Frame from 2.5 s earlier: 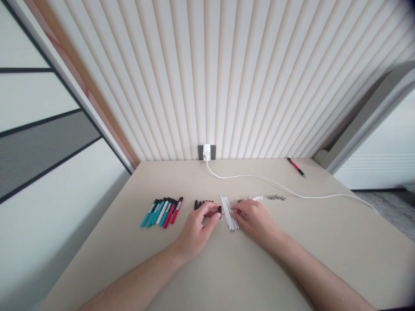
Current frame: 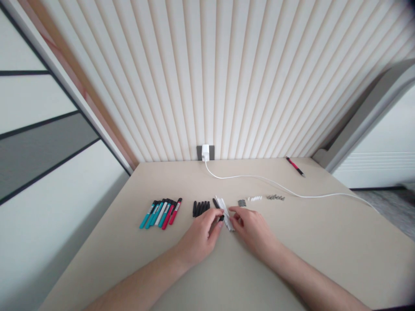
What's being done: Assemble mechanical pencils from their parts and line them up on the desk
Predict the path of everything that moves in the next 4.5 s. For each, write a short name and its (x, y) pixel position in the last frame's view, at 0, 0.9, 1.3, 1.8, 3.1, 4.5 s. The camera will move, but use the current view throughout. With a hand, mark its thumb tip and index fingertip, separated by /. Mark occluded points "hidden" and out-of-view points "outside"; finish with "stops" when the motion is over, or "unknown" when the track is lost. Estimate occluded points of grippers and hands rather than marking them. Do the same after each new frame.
white inner lead tube: hidden (239, 205) (229, 211) (230, 218) (223, 202) (220, 200)
left hand: (222, 224)/(228, 216) (223, 228)/(227, 222) (223, 225)/(226, 222) (223, 227)/(225, 225) (219, 219)/(221, 210) (219, 218)/(219, 209)
right hand: (233, 218)/(227, 212) (240, 207)/(239, 210) (232, 215)/(229, 206) (228, 220)/(227, 222) (271, 192)/(264, 189) (258, 193)/(252, 192)

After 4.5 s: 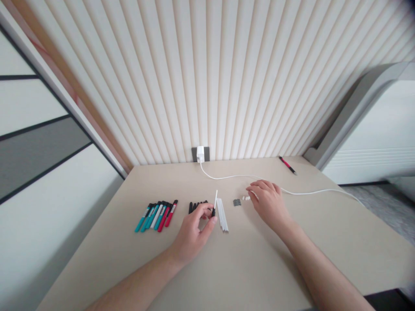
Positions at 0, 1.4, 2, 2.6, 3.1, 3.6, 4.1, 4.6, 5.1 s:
black pencil grip section: (213, 213) (217, 227) (218, 230) (212, 216) (225, 212) (225, 213) (225, 214) (222, 218) (223, 223)
white inner lead tube: (215, 200) (228, 216) (228, 217) (215, 207) (230, 200) (229, 201) (228, 200) (214, 210) (213, 217)
red pencil barrel with black clip: (171, 213) (171, 213) (171, 213) (171, 213) (176, 207) (179, 203) (184, 204) (192, 201) (196, 202)
left hand: (214, 218)/(214, 209) (220, 230)/(221, 227) (221, 232)/(220, 232) (213, 220)/(213, 211) (183, 199)/(181, 203) (180, 205)/(178, 206) (182, 206)/(182, 209) (189, 196)/(192, 196) (190, 198)/(192, 198)
right hand: (252, 192)/(247, 192) (230, 209)/(222, 207) (222, 216)/(216, 213) (218, 220)/(214, 216) (230, 207)/(227, 207) (229, 208)/(225, 208) (229, 208)/(223, 206) (225, 219)/(217, 218) (224, 225)/(216, 223)

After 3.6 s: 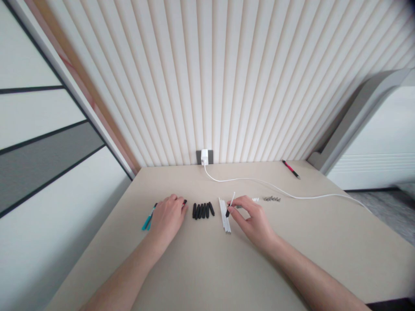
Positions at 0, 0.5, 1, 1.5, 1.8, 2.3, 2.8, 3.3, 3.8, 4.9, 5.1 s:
black pencil grip section: (228, 213) (228, 214) (226, 218) (226, 222) (226, 221) (229, 214) (233, 212) (236, 223) (237, 227) stops
white inner lead tube: (232, 200) (231, 200) (218, 209) (217, 215) (218, 216) (223, 205) (233, 194) (231, 208) (233, 211) stops
red pencil barrel with black clip: (184, 203) (188, 204) (197, 201) (200, 202) (205, 204) (195, 199) (200, 206) (197, 207) (205, 218) (213, 216) (214, 217)
left hand: (185, 205)/(183, 206) (187, 206)/(187, 209) (194, 196)/(196, 197) (195, 198)/(196, 198) (200, 201)/(201, 199) (190, 198)/(186, 187) (205, 206)/(202, 192) (207, 207)/(211, 201) (214, 217)/(219, 210) (216, 220)/(211, 226) (218, 221)/(210, 227)
right hand: (232, 209)/(228, 208) (232, 209)/(226, 207) (228, 220)/(220, 218) (227, 225)/(219, 223) (226, 223)/(219, 221) (230, 215)/(224, 214) (235, 204)/(232, 201) (236, 218)/(236, 222) (248, 199)/(245, 195) (235, 210)/(230, 209) (232, 212)/(224, 211)

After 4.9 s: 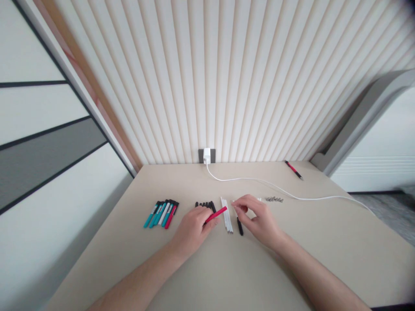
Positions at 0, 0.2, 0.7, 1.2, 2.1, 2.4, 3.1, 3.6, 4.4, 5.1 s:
black pencil grip section: (240, 227) (240, 227) (240, 227) (240, 227) (241, 217) (245, 215) (239, 206) (244, 212) (236, 207) (236, 208)
white inner lead tube: (236, 213) (236, 213) (236, 213) (236, 213) (234, 209) (233, 207) (231, 205) hidden hidden hidden
red pencil barrel with black clip: (215, 215) (216, 216) (216, 217) (206, 204) (210, 201) (209, 202) (212, 206) (217, 213) (214, 208) (213, 208)
left hand: (218, 219)/(213, 225) (220, 221)/(212, 226) (220, 222)/(213, 227) (210, 209)/(214, 214) (206, 204)/(209, 202) (206, 203)/(209, 201) (209, 207)/(213, 204) (215, 216)/(217, 211) (213, 211)/(211, 207) (212, 208)/(213, 209)
right hand: (238, 210)/(232, 208) (235, 212)/(227, 211) (235, 211)/(229, 209) (237, 209)/(233, 209) (241, 216)/(241, 221) (240, 210)/(237, 214) (238, 206)/(234, 207) (231, 212)/(234, 213) (234, 206)/(233, 202) (235, 211)/(233, 205)

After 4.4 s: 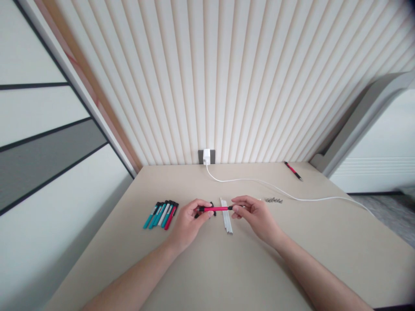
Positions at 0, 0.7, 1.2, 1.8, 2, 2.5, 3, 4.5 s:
black pencil grip section: (235, 208) (235, 208) (235, 210) (231, 204) (233, 209) (232, 210) (231, 212) (213, 241)
left hand: (213, 212)/(211, 207) (212, 209)/(212, 210) (213, 211)/(213, 208) (210, 208)/(209, 205) (212, 210)/(211, 207) (211, 209)/(211, 206) (210, 209)/(212, 206) (217, 219)/(215, 196)
right hand: (234, 207)/(232, 203) (234, 212)/(232, 206) (238, 202)/(231, 209) (238, 204)/(232, 205) (238, 203)/(237, 221) (235, 207)/(237, 223) (234, 213)/(233, 224) (242, 201)/(243, 211)

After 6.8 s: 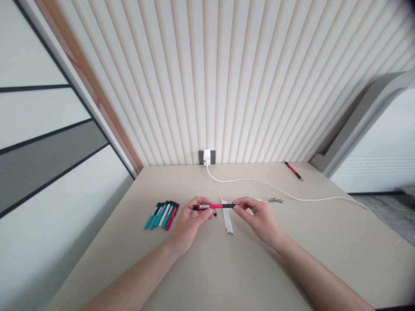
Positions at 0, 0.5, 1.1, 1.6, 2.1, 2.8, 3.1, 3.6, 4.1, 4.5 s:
black pencil grip section: (228, 206) (230, 202) (233, 202) (235, 203) (234, 201) (235, 200) (236, 203) (235, 198) (237, 203) (228, 210)
red pencil barrel with black clip: (207, 206) (210, 202) (214, 201) (215, 202) (214, 201) (215, 201) (216, 203) (216, 200) (216, 202) (209, 201)
left hand: (212, 209)/(210, 204) (201, 200)/(202, 204) (204, 203)/(202, 197) (205, 203)/(203, 199) (204, 203)/(201, 199) (201, 199)/(203, 207) (203, 201)/(205, 204) (204, 202)/(204, 199) (204, 205)/(204, 202) (200, 199)/(196, 190)
right hand: (236, 207)/(232, 206) (239, 204)/(235, 202) (240, 202)/(238, 209) (244, 198)/(240, 217) (242, 200)/(240, 206) (244, 199)/(241, 207) (243, 199)/(248, 216) (242, 199)/(239, 203) (244, 197)/(250, 219) (234, 209)/(234, 227)

